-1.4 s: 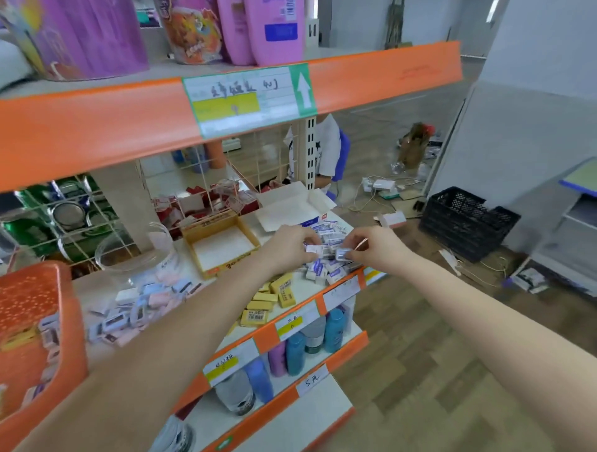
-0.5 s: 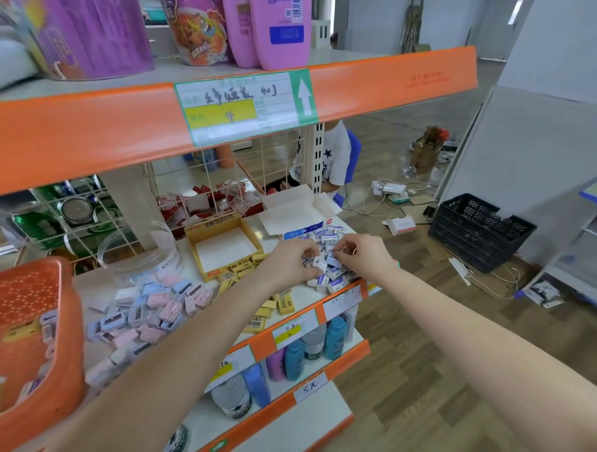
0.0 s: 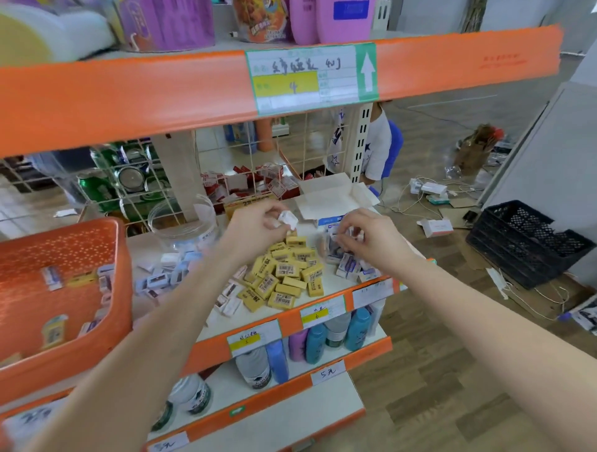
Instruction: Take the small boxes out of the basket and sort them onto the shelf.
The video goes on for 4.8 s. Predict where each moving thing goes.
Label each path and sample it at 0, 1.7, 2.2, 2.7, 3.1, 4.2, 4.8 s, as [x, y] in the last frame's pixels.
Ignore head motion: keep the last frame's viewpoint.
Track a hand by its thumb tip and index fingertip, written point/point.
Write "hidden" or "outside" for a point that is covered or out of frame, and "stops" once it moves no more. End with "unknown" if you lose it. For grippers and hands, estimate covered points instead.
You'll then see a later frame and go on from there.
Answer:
small yellow box: hidden hidden [37, 356] [64, 254] [226, 238] hidden hidden
small yellow box: [54, 331] [54, 331] [62, 339] [109, 238] [257, 232] hidden hidden
left hand: [290, 226]/[288, 210] outside [27, 351]/[33, 346] [76, 267]/[80, 247] [220, 244]/[227, 230] [59, 261]/[56, 227] [18, 292]/[32, 257]
right hand: [338, 237]/[339, 234] [72, 337]/[30, 337] [71, 327]/[41, 335] [109, 248]/[92, 236] [259, 238]/[258, 227] [126, 251]/[114, 251] [116, 269]/[96, 267]

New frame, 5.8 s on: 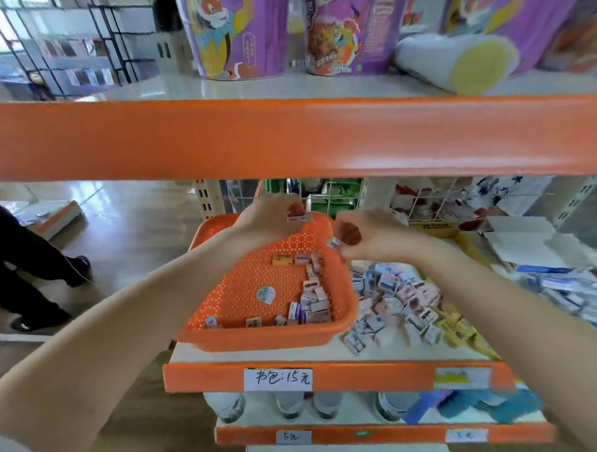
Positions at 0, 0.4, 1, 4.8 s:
small white and blue box: [299, 218] [479, 231] [585, 316] hidden
small white and blue box: [335, 242] [526, 260] outside hidden
left hand: [299, 223]/[301, 215] [484, 238]/[489, 235] outside unknown
right hand: [338, 253]/[338, 242] [521, 273]/[536, 260] outside [286, 283]/[273, 258]

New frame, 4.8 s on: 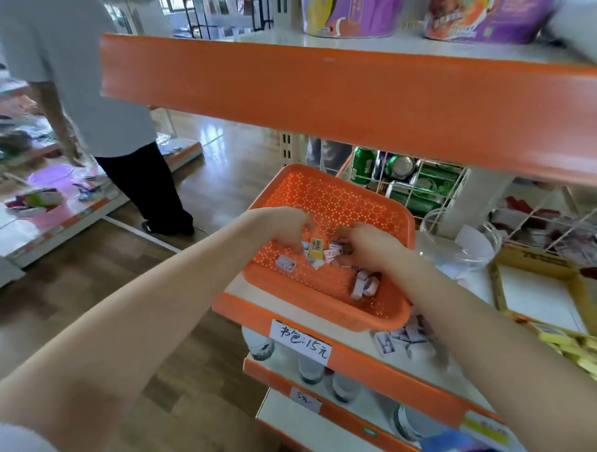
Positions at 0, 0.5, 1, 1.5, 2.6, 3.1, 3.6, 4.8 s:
small pale blue box: [285, 265] [281, 271] [281, 267] [355, 220] [450, 283] hidden hidden hidden
small pale pink box: [331, 254] [329, 262] [326, 254] [383, 215] [471, 282] hidden hidden hidden
small yellow box: [316, 249] [316, 249] [316, 249] [316, 249] [316, 249] [316, 249] [315, 256] [309, 260]
small yellow box: hidden hidden hidden [344, 238] [344, 238] [344, 238] hidden [333, 245]
right hand: [336, 261]/[333, 234] [339, 267]/[323, 256] [337, 259]/[323, 250] [385, 230]/[381, 214] [471, 286]/[467, 273] [435, 236]/[424, 228] [347, 247]/[333, 233] [334, 243]/[328, 238]

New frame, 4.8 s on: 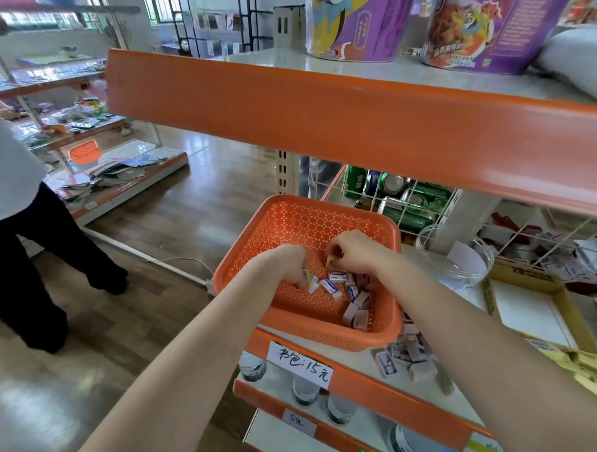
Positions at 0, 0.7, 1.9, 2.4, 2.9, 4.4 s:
small yellow box: [307, 277] [409, 242] [556, 354] hidden hidden hidden
small yellow box: [330, 261] [453, 251] [594, 366] hidden hidden hidden
small white and blue box: [329, 287] [329, 287] [329, 287] [329, 287] [329, 287] [313, 273]
left hand: [306, 287]/[306, 264] [405, 256]/[423, 233] [529, 339]/[553, 328] unknown
right hand: [331, 259]/[325, 254] [445, 250]/[441, 238] [580, 352]/[571, 330] [430, 258]/[419, 247] [364, 290]/[346, 290] [333, 276]/[335, 267]

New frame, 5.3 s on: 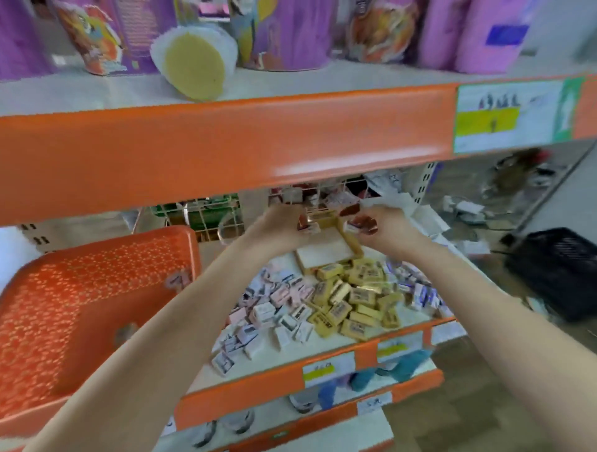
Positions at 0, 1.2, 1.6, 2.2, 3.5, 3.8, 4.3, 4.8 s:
small white and blue box: hidden hidden hidden [174, 320] [174, 323] [174, 325] [166, 330] [127, 314]
left hand: [306, 233]/[301, 230] [342, 219]/[345, 209] [161, 229]/[170, 219] [151, 335]/[159, 313] [152, 336]/[173, 305] [155, 335]/[175, 310] [162, 335]/[160, 319] [123, 316]/[108, 314]
right hand: [356, 235]/[352, 221] [385, 222]/[374, 209] [219, 234]/[204, 217] [176, 270]/[169, 272] [178, 311]/[174, 297] [177, 304]/[173, 293] [162, 310]/[172, 287] [177, 320]/[163, 307]

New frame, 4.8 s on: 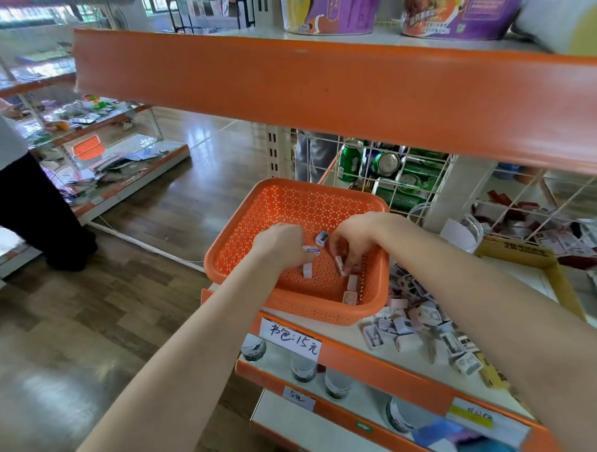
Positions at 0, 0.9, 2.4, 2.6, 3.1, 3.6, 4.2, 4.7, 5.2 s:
small white and blue box: [311, 249] [332, 216] hidden hidden hidden hidden hidden hidden hidden
small white and blue box: [340, 265] [365, 206] hidden hidden hidden hidden hidden hidden hidden
small pale pink box: [307, 270] [307, 270] [307, 270] [307, 270] [307, 270] [306, 264] [305, 258] [279, 246] [346, 266]
small pale blue box: [322, 239] [322, 239] [322, 239] [322, 239] [322, 239] [322, 239] [323, 239] [322, 240] [355, 205]
left hand: [308, 249]/[298, 241] [328, 218]/[323, 213] outside [577, 282]/[583, 294] [354, 211]/[364, 196] [315, 270]/[329, 249] [304, 267]/[311, 258] [285, 253]/[290, 242] [343, 276]/[356, 267]
right hand: [343, 275]/[333, 258] [361, 208]/[358, 198] outside outside [414, 219]/[404, 211] [355, 248]/[347, 248] [335, 238]/[321, 233] [328, 243]/[310, 239] [352, 208]/[341, 195]

